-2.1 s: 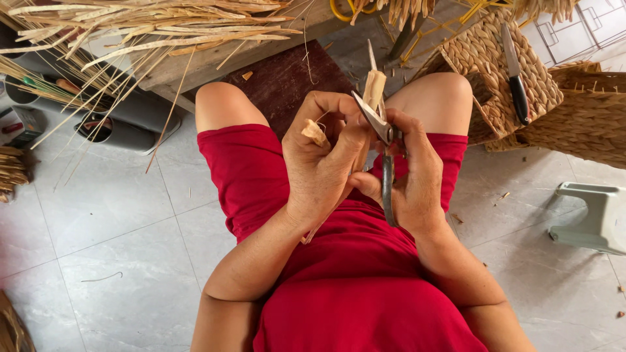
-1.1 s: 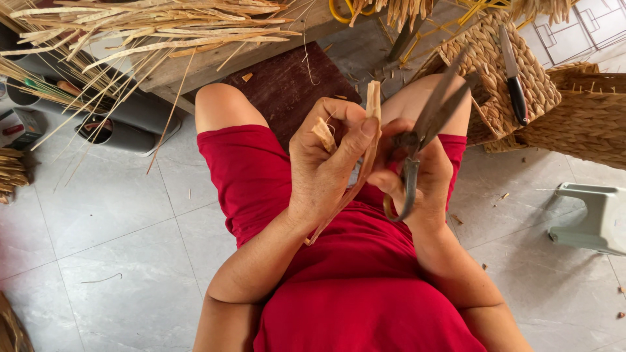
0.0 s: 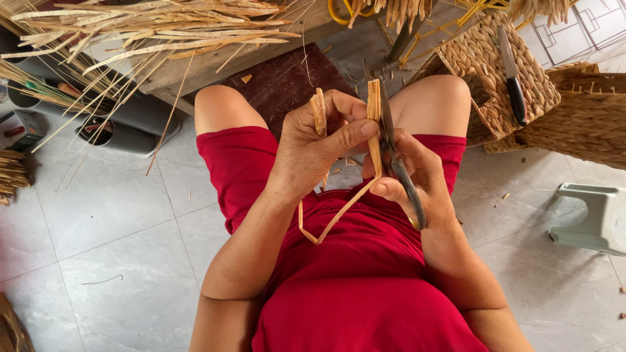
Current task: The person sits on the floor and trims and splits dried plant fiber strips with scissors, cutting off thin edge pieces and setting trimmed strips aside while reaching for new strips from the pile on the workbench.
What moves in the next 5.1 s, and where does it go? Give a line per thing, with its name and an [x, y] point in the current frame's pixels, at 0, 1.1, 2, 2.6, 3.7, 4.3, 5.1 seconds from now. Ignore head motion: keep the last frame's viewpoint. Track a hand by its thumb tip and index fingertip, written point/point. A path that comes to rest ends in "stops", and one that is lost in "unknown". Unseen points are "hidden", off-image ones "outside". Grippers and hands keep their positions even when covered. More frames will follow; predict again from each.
large metal scissors: [391, 152] [474, 88] [472, 49] [499, 5] [490, 19] [392, 69] [402, 65]
bent dried fiber strip: [352, 202] [29, 46] hidden hidden hidden hidden hidden
dried fiber strip: hidden hidden [311, 78] [408, 50] [392, 75] [373, 68] [372, 72]
left hand: [367, 124]/[366, 118] outside [397, 77]/outside [392, 53]/[398, 60] [384, 80]/[380, 81] [374, 35]/[372, 33] [375, 36]/[372, 35]
right hand: [376, 189]/[370, 139] [471, 96]/[452, 92] [410, 85]/[443, 48] [418, 48]/[457, 6] [438, 33]/[465, 6] [359, 107]/[388, 55] [373, 92]/[389, 63]

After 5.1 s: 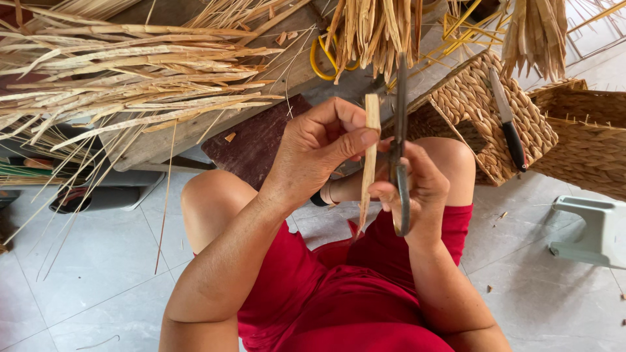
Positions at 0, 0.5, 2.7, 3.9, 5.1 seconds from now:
large metal scissors: [399, 152] [396, 142] [506, 126] [491, 130] [431, 152]
dried fiber strip: [369, 171] [374, 186] hidden hidden hidden
left hand: [369, 134]/[365, 130] [366, 136]/[378, 118] unknown
right hand: [371, 185]/[384, 144] [379, 188]/[369, 157] [490, 133]/[492, 119] [464, 133]/[474, 122] [400, 193]/[421, 142]

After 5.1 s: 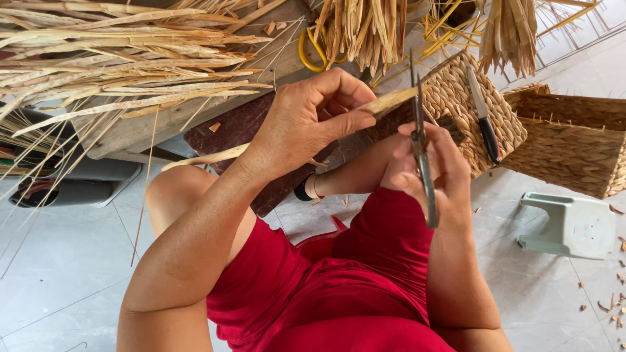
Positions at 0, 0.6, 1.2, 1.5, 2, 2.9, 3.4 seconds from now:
large metal scissors: [419, 137] [412, 143] [458, 122] [469, 129] [440, 126] [461, 106] [480, 80]
dried fiber strip: [245, 150] [261, 147] [375, 166] [379, 166] [368, 163] [372, 162] [378, 167]
left hand: [371, 120]/[367, 102] [380, 130]/[376, 110] [395, 130]/[388, 123] [390, 130]/[382, 124] [388, 133]/[379, 124] [384, 123]/[377, 118] [369, 113]/[365, 111]
right hand: [390, 176]/[409, 128] [386, 174]/[402, 140] [402, 135]/[437, 115] [400, 131]/[443, 112] [395, 130]/[429, 113] [390, 123]/[429, 101] [444, 91]/[458, 82]

